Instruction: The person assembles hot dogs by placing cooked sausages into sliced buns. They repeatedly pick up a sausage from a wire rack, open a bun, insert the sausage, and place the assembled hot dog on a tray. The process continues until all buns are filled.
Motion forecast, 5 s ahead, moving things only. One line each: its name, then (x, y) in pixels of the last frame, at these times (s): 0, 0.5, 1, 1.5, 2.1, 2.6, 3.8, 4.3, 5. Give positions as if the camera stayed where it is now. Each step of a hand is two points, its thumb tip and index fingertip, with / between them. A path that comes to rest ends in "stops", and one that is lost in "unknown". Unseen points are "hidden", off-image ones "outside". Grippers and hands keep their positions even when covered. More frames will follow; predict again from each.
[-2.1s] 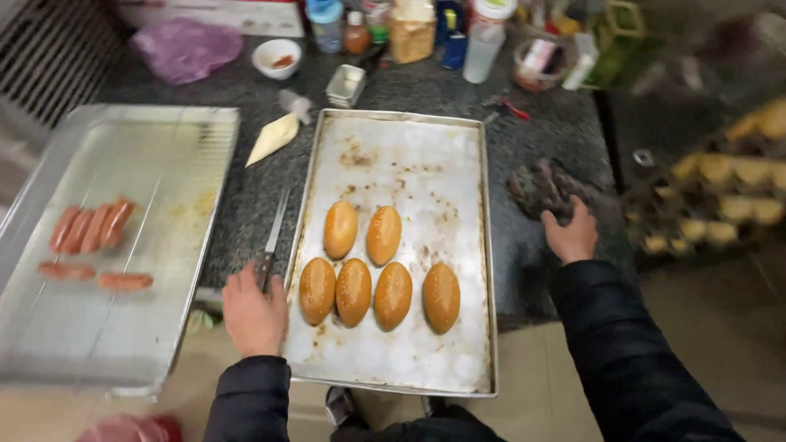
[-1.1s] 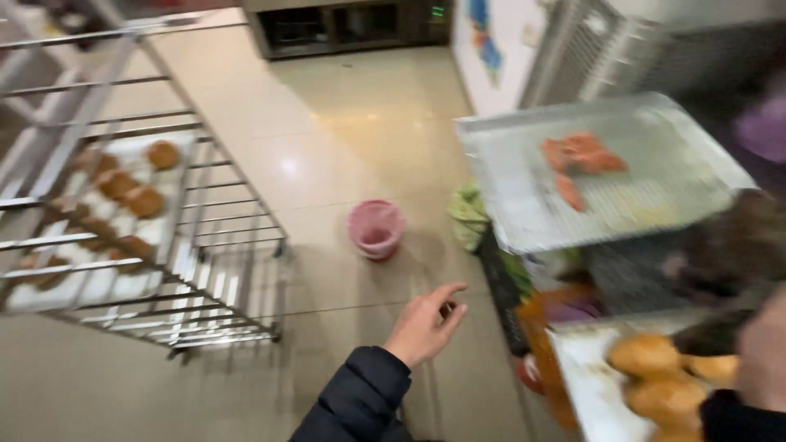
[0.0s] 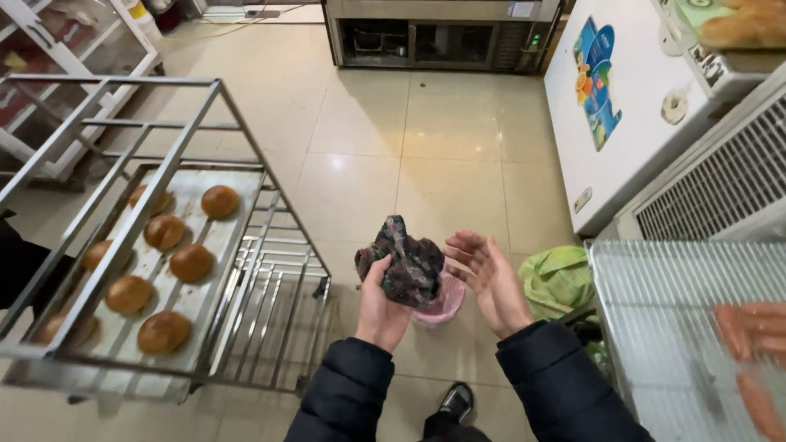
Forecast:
dark patterned cloth: (402, 262) (416, 195) (457, 196) (483, 182) (446, 171) (470, 204) outside outside outside
cooked sausage: (761, 403) (761, 403) (761, 403) (761, 403) (761, 403) (761, 403) (761, 403) (761, 403) (734, 403)
left hand: (395, 246)/(409, 247) (421, 179)/(416, 196) (445, 215)/(450, 184) (474, 198)/(483, 164) (447, 157)/(448, 166) (456, 203)/(466, 183) outside outside (709, 382)/(725, 393)
right hand: (489, 238)/(457, 233) (494, 191)/(466, 180) (498, 185)/(477, 186) (496, 160)/(472, 160) (488, 160)/(458, 155) (485, 197)/(476, 206) outside unknown

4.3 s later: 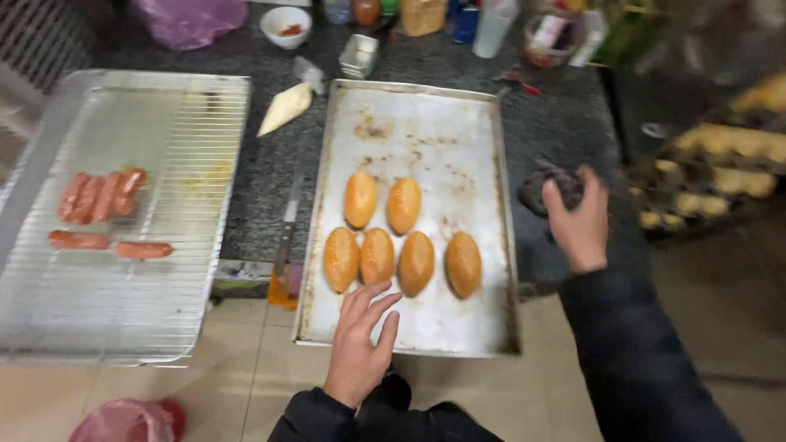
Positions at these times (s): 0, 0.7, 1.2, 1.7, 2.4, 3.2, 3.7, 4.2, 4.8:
cooked sausage: (144, 250) (143, 251) (153, 246) (175, 261) (284, 262) (468, 260) (469, 252) (464, 249) (482, 262)
golden sesame bun: (463, 264) (463, 264) (463, 264) (463, 264) (455, 267) (458, 256) (461, 252) (461, 253) (481, 266)
left hand: (393, 312)/(400, 296) (119, 267)/(134, 255) (158, 243)/(150, 270) (180, 253)/(168, 286) (290, 280)/(280, 273) (471, 273)/(461, 273) (474, 271)/(455, 260) (465, 268)/(451, 255) (474, 277)/(459, 269)
right hand: (550, 189)/(583, 172) (470, 207)/(474, 205) (470, 221)/(474, 221) (469, 230)/(480, 227) (459, 249)/(469, 246) (469, 260)/(464, 235) (474, 259)/(471, 233) (475, 258)/(471, 234) (490, 259)/(491, 248)

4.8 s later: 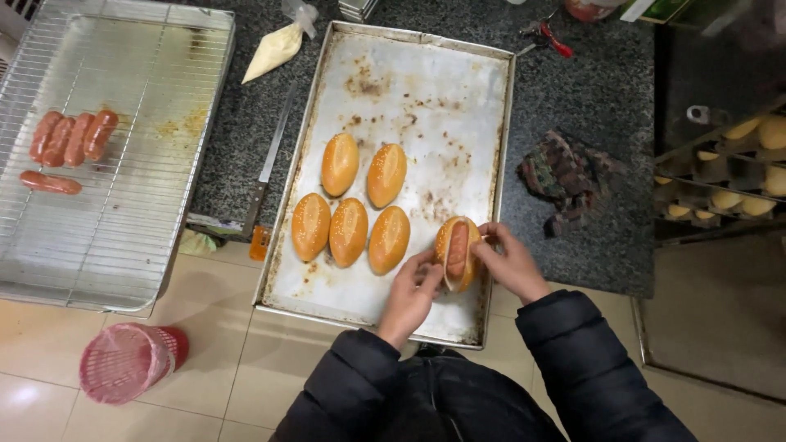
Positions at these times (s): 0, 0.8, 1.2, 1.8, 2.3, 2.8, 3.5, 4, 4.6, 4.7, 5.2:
cooked sausage: (50, 183) (50, 183) (50, 183) (41, 180) (90, 217) (90, 216) (108, 214) (291, 237) (318, 248) (317, 248) (341, 245)
golden sesame bun: (388, 239) (388, 239) (388, 239) (382, 235) (377, 229) (362, 242) (361, 245) (335, 242) (349, 239) stops
left hand: (443, 266)/(433, 252) (254, 256)/(249, 241) (93, 221)/(88, 215) (65, 187)/(68, 204) (94, 225)/(88, 242) (97, 217)/(93, 233) (112, 224)/(118, 238) (283, 260)/(285, 256) (323, 270)/(318, 264) (323, 270)/(313, 262) (302, 268)/(305, 242)
right hand: (470, 245)/(476, 233) (411, 234)/(427, 211) (397, 229)/(432, 217) (372, 227)/(401, 215) (378, 221)/(388, 213) (371, 234)/(367, 226) (372, 236)/(366, 226) (334, 247)/(349, 220) (360, 253)/(362, 215) (360, 251)/(363, 216) (361, 242)/(366, 214)

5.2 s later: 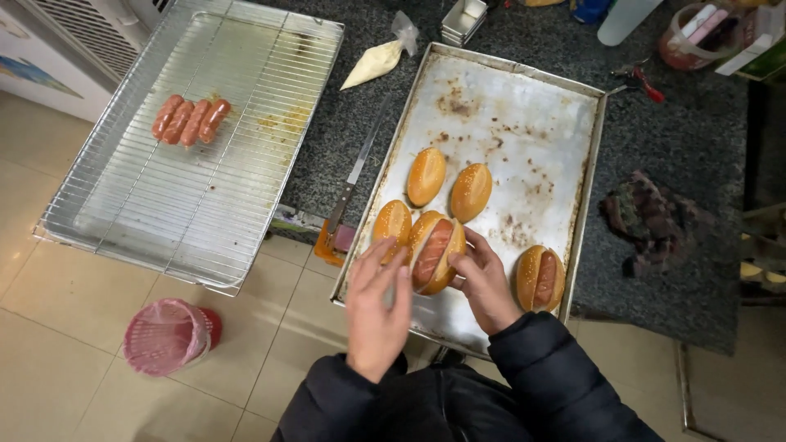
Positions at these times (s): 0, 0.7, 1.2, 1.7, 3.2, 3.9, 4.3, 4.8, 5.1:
cooked sausage: (431, 253) (493, 264) stops
cooked sausage: (214, 120) (214, 120) (214, 120) (214, 120) (304, 150) (390, 231) (398, 233) (381, 247) (350, 236)
golden sesame bun: (436, 253) (489, 266) (494, 262) stops
golden sesame bun: (422, 240) (422, 240) (422, 240) (422, 240) (420, 255) (417, 267) stops
left hand: (404, 269)/(406, 245) (486, 271)/(469, 259) (345, 230)/(342, 219) (205, 130)/(195, 116) (299, 167)/(286, 157) (385, 247)/(372, 229) (382, 263)/(379, 232) (329, 290)/(321, 268) (56, 356)/(61, 374)
right hand: (452, 252)/(453, 226) (503, 266)/(512, 250) (446, 247)/(463, 224) (430, 229)/(454, 232) (423, 251)/(434, 235) (395, 242)/(396, 232) (403, 243)/(409, 229) (387, 254)/(402, 254) (360, 239)/(363, 231)

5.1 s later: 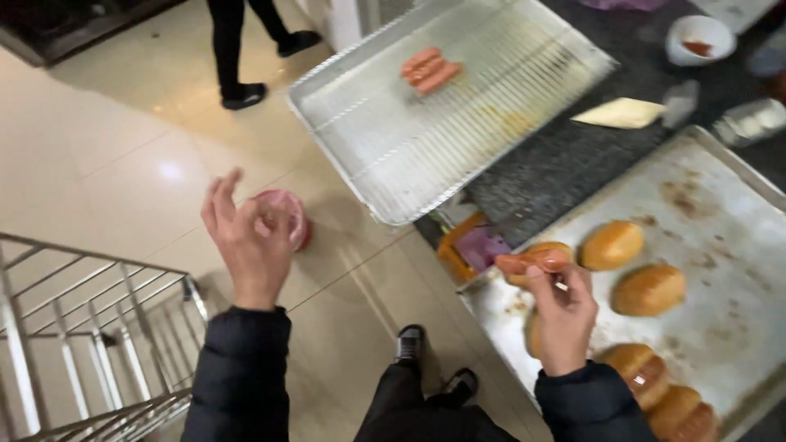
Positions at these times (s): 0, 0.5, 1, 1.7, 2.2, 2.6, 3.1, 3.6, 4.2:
cooked sausage: (532, 262) (480, 231) (613, 309) outside outside outside (591, 340) (537, 306) (570, 320)
golden sesame bun: (539, 331) (539, 331) (539, 331) (539, 331) (539, 331) (539, 331) (539, 331) (548, 325) (560, 320)
left hand: (279, 202)/(275, 217) (246, 196)/(238, 166) (497, 249)/(519, 222) outside outside outside (576, 352)/(573, 332) (530, 322)/(518, 315) (560, 330)/(549, 328)
right hand: (536, 270)/(543, 265) (492, 238)/(474, 231) (622, 322)/(598, 313) outside outside outside (603, 343)/(591, 346) (557, 322)/(576, 324) (560, 322)/(567, 314)

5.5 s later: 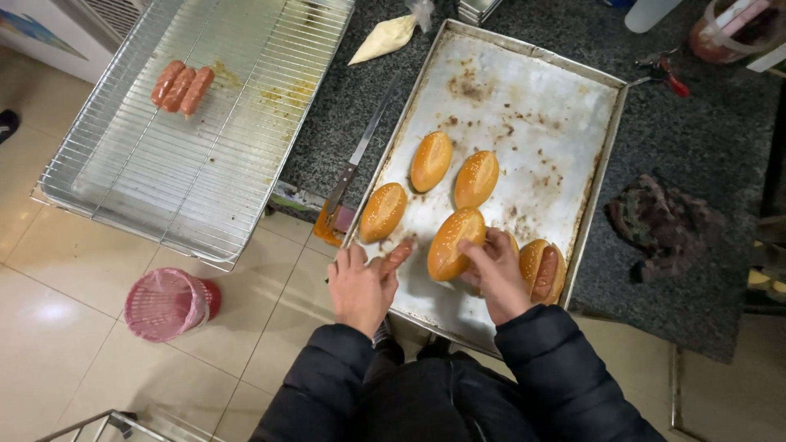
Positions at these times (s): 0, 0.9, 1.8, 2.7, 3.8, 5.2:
cooked sausage: (392, 260) hidden (396, 260) (440, 259) (444, 263) (446, 245)
golden sesame bun: (456, 243) (433, 260) (464, 251) (442, 252) (442, 249) (450, 245)
left hand: (391, 276)/(380, 266) (426, 275)/(403, 215) (392, 277)/(380, 271) (441, 273)/(432, 269) (444, 278)/(439, 273) (425, 251)/(421, 236)
right hand: (458, 239)/(476, 229) (445, 264)/(446, 238) (466, 249)/(481, 236) (447, 262)/(458, 233) (449, 257)/(459, 232) (458, 249)/(475, 231)

